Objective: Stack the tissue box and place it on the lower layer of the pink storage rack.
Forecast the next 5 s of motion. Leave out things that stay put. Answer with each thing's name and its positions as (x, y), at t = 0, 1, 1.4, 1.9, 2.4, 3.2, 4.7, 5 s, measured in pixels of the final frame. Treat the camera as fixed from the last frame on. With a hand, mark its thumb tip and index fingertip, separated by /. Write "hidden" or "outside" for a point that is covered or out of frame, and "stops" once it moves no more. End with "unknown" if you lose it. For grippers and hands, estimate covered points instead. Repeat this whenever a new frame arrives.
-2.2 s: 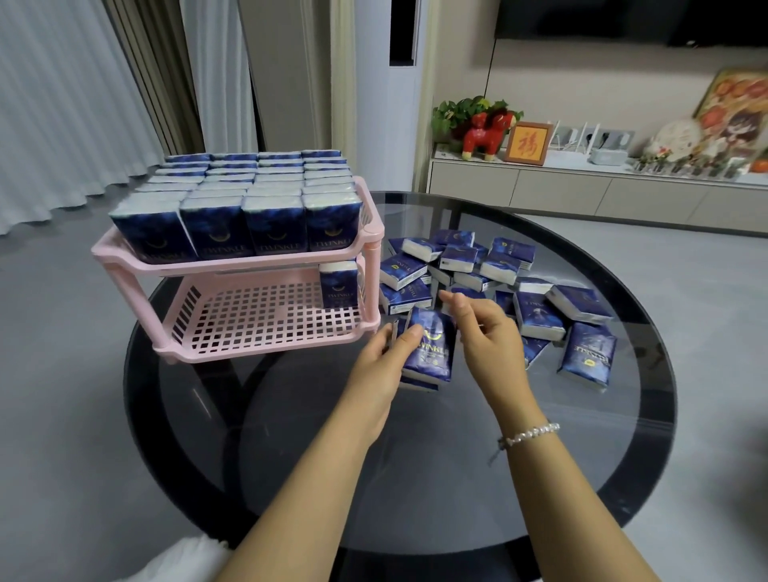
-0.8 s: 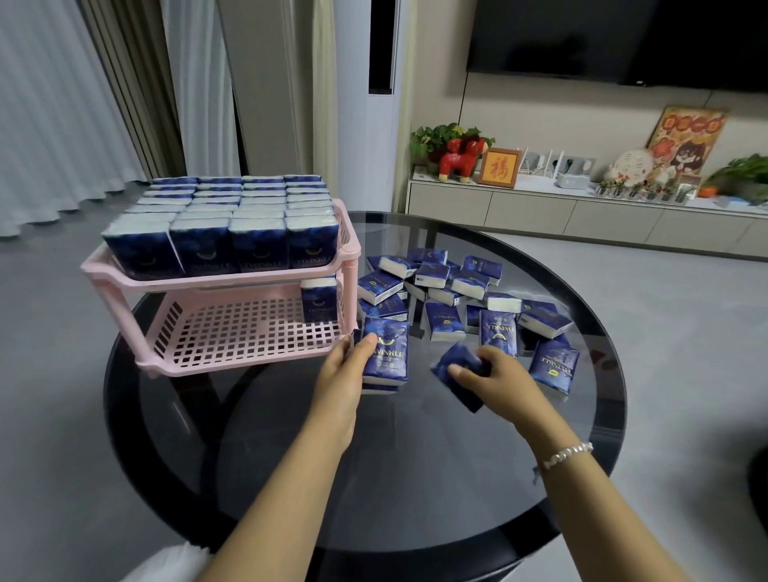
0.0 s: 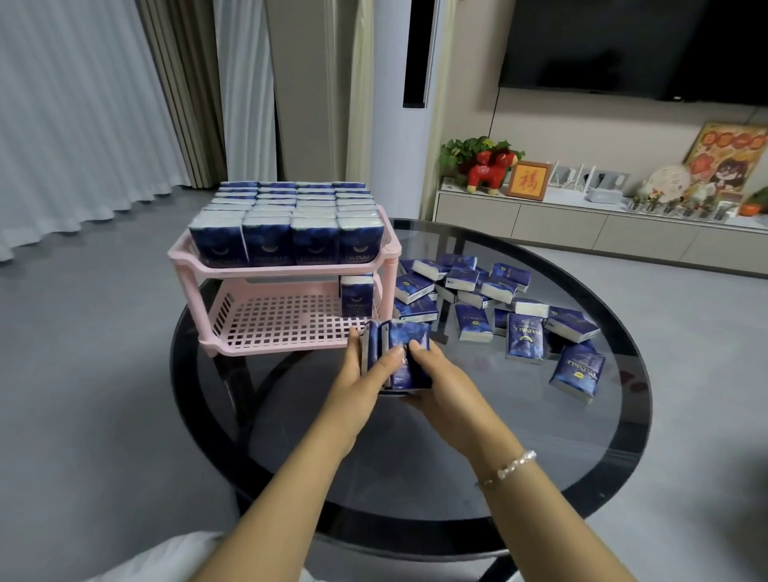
stack of blue tissue packs: (379, 355) (383, 369) (359, 331) (347, 299) (354, 299) (353, 290) (361, 294) (365, 294)
blue tissue pack: (408, 355) (398, 407) (363, 367) (342, 324) (352, 325) (355, 312) (364, 319) (367, 320)
left hand: (412, 349)/(376, 317) (390, 415)/(354, 345) (353, 369)/(336, 307) (340, 339)/(344, 302) (354, 328)/(353, 301) (353, 307)/(340, 291) (353, 297)/(354, 279) (358, 299)/(361, 281)
right hand: (405, 346)/(387, 333) (405, 419)/(384, 349) (363, 368)/(363, 314) (338, 322)/(352, 303) (365, 329)/(395, 304) (370, 323)/(382, 312) (375, 310)/(374, 304) (377, 304)/(377, 315)

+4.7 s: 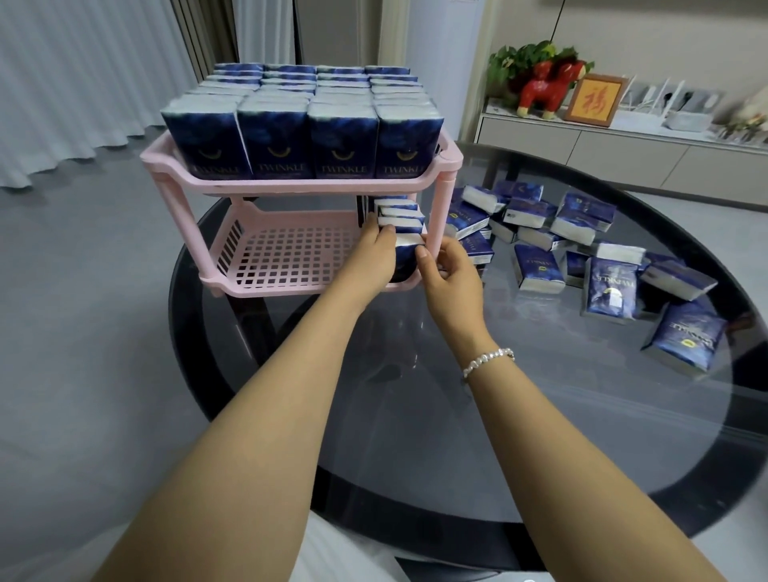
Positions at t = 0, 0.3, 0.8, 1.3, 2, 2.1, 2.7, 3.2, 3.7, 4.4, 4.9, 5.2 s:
stack of blue tissue packs: (400, 224) (404, 225) (397, 226) (399, 222) (396, 242) stops
blue tissue pack: (404, 257) (407, 258) (394, 257) (394, 252) (397, 254) (395, 255) (334, 226) (345, 212) stops
left hand: (389, 229)/(390, 206) (395, 232)/(398, 209) (382, 194)/(391, 209) (396, 205)/(406, 218) (413, 243)/(401, 220) (400, 252)/(384, 226) (329, 207)/(315, 188) (339, 196)/(326, 188) (340, 205)/(330, 190) (344, 207)/(312, 192) (394, 281)/(362, 249) (468, 308)/(445, 280)
right hand: (418, 246)/(416, 239) (421, 238)/(419, 253) (423, 243)/(422, 252) (424, 239)/(420, 244) (419, 239)/(418, 248) (419, 239)/(416, 247) (411, 244)/(416, 230) (412, 249)/(423, 222) (408, 250)/(419, 236) (408, 249)/(423, 235) (415, 258)/(434, 251) (484, 289)/(497, 266)

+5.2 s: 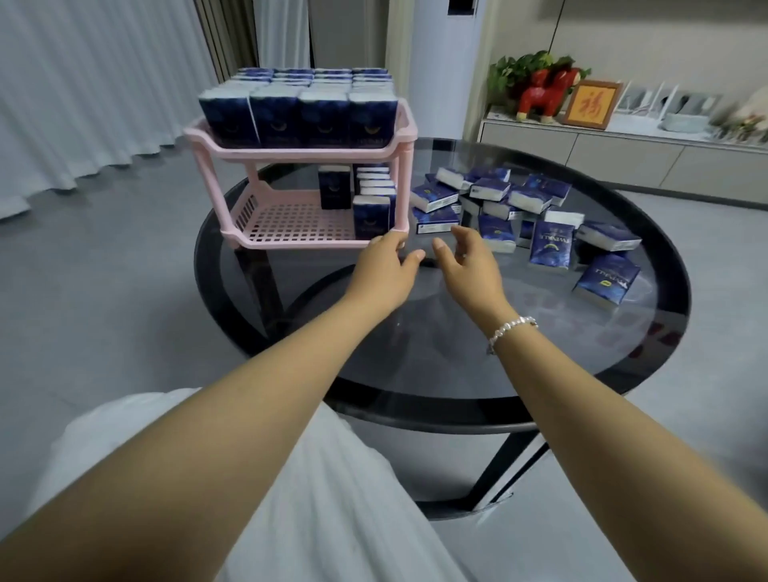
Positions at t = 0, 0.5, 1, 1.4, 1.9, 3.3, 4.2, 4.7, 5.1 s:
blue tissue pack: (497, 233) (497, 233) (497, 233) (497, 233) (500, 236) (434, 247) (465, 279) (485, 281) (471, 269)
blue tissue pack: (552, 244) (552, 244) (561, 237) (545, 244) (541, 242) (475, 239) (473, 260) (489, 264) (480, 259)
blue tissue pack: (607, 280) (607, 280) (607, 280) (607, 280) (607, 280) (607, 280) (607, 280) (607, 288) (539, 286)
left hand: (420, 249)/(407, 232) (470, 244)/(463, 224) (489, 237)/(484, 231) (491, 248)/(490, 237) (503, 232)/(499, 229) (428, 225)/(437, 237) (473, 246)/(477, 245) (487, 250)/(487, 249) (478, 248)/(462, 225)
right hand: (435, 238)/(451, 224) (510, 244)/(513, 233) (524, 246)/(529, 230) (522, 249)/(527, 225) (520, 248)/(563, 230) (469, 259)/(483, 223) (492, 247)/(491, 221) (589, 284)/(615, 283) (535, 289)/(550, 260)

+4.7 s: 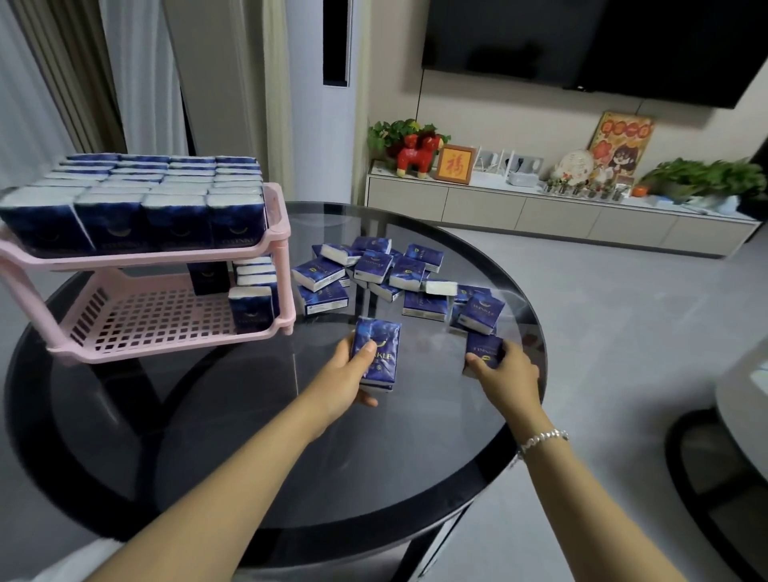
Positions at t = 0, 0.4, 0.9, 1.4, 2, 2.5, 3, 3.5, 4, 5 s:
blue tissue pack: (376, 366) (361, 356) (361, 371) (355, 352) (350, 344) (322, 340) (247, 357) (198, 385) (219, 356) (158, 289)
blue tissue pack: (377, 350) (368, 346) (363, 349) (363, 350) (360, 343) (330, 337) (256, 355) (208, 385) (221, 370) (160, 299)
blue tissue pack: (482, 353) (426, 362) (393, 358) (388, 353) (382, 347) (353, 336) (272, 353) (219, 386) (227, 386) (161, 310)
blue tissue pack: (480, 313) (480, 313) (480, 313) (480, 313) (476, 307) (429, 318) (315, 349) (249, 377) (242, 420) (171, 344)
left hand: (373, 340)/(374, 333) (364, 338)/(347, 311) (360, 336)/(356, 315) (380, 345)/(367, 322) (372, 340)/(361, 320) (345, 331)/(322, 313) (272, 346)/(235, 326) (230, 364)/(212, 338) (232, 438)/(211, 352) (169, 358)/(157, 285)
right hand: (467, 354)/(488, 348) (422, 369)/(432, 337) (408, 326)/(401, 316) (411, 315)/(407, 308) (459, 311)/(489, 294) (421, 325)/(446, 303) (317, 357)/(327, 331) (252, 390)/(236, 383) (256, 436)/(245, 333) (165, 348)/(170, 286)

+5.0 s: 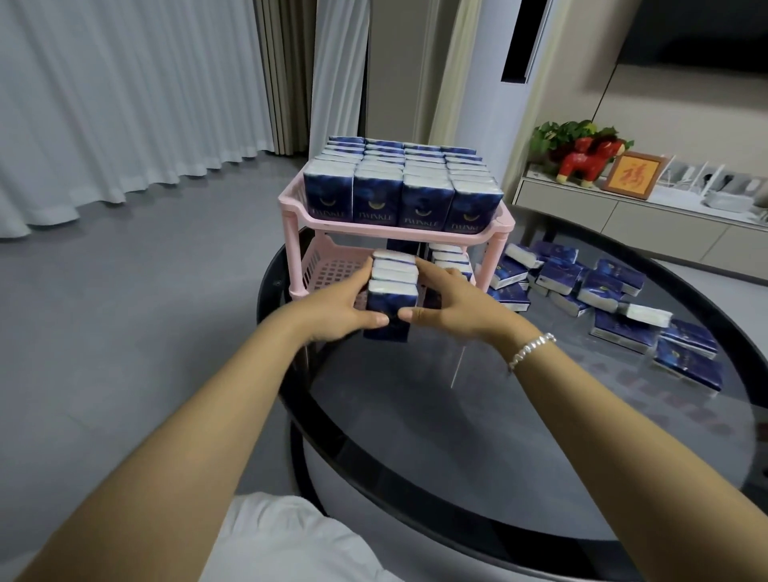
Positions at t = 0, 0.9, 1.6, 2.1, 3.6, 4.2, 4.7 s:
blue tissue pack: (394, 259) (409, 244) (411, 243) (425, 244) hidden hidden hidden
blue tissue pack: (394, 269) (409, 251) (410, 252) (424, 252) hidden hidden hidden
blue tissue pack: (394, 278) (408, 257) (410, 259) (423, 260) hidden hidden hidden
blue tissue pack: (390, 310) (407, 273) (410, 278) stops
blue tissue pack: (509, 272) (509, 272) (509, 272) (509, 272) (508, 267) (508, 352) (477, 369)
blue tissue pack: hidden hidden hidden (541, 253) (541, 262) (526, 332) (496, 346)
blue tissue pack: hidden hidden hidden (570, 278) (570, 278) (570, 278) (531, 321)
left hand: (384, 321)/(381, 255) (406, 279)/(404, 245) (413, 287)/(403, 252) (471, 299)/(474, 292) (544, 299)/(535, 263) (541, 368)/(519, 324) (510, 385)/(497, 335)
right hand: (391, 312)/(394, 258) (414, 270)/(421, 241) (430, 290)/(429, 276) (515, 322)/(512, 306) (585, 301)/(597, 285) (570, 352)/(568, 346) (529, 333)/(545, 299)

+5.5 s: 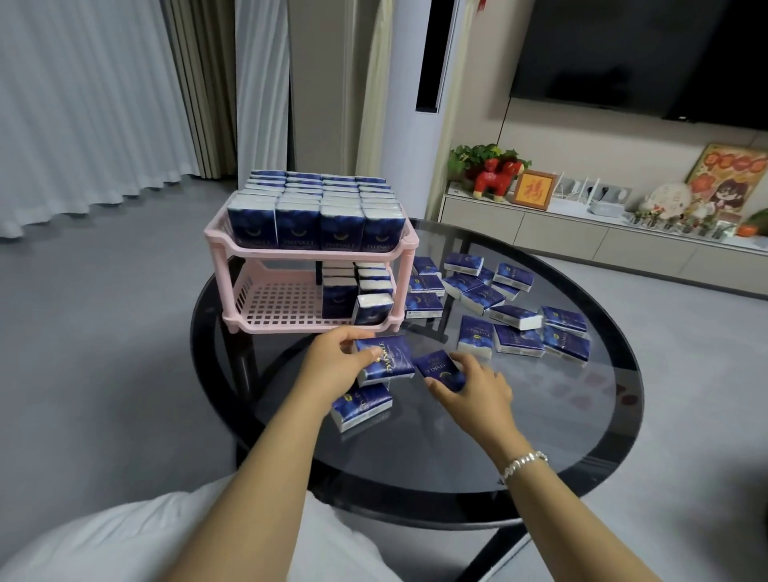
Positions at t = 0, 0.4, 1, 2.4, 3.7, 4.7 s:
blue tissue pack: (361, 406) (355, 411) (366, 382) (341, 285) stops
blue tissue pack: (384, 359) (357, 390) (370, 371) (338, 303) stops
blue tissue pack: (440, 371) (450, 373) (450, 373) (367, 313) (361, 306) hidden
left hand: (378, 348)/(376, 333) (356, 376)/(346, 371) (366, 361)/(352, 335) (336, 301)/(331, 275) (340, 289)/(328, 280) (338, 268)/(337, 275)
right hand: (429, 374)/(449, 349) (370, 365)/(369, 343) (389, 364)/(395, 372) (379, 310)/(373, 281) (364, 300)/(366, 276) (341, 299)/(356, 282)

